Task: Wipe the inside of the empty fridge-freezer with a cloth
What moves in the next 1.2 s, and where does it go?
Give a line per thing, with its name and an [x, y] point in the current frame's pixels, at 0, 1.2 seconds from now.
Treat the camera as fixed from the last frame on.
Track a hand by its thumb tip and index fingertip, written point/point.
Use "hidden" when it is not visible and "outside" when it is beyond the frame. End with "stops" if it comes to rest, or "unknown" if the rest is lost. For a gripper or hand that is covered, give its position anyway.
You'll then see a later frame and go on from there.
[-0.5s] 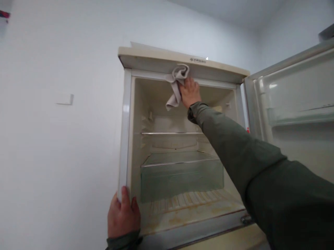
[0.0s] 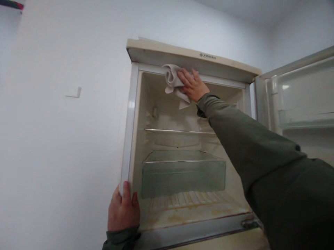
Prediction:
light grey cloth: [175, 82] [208, 99]
right hand: [182, 89]/[177, 89] [204, 106]/[196, 104]

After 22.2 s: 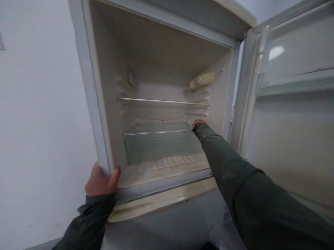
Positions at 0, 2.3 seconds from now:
clear greenish plastic drawer: [163, 146] [176, 170]
left hand: [118, 164]/[102, 161] [177, 172]/[177, 171]

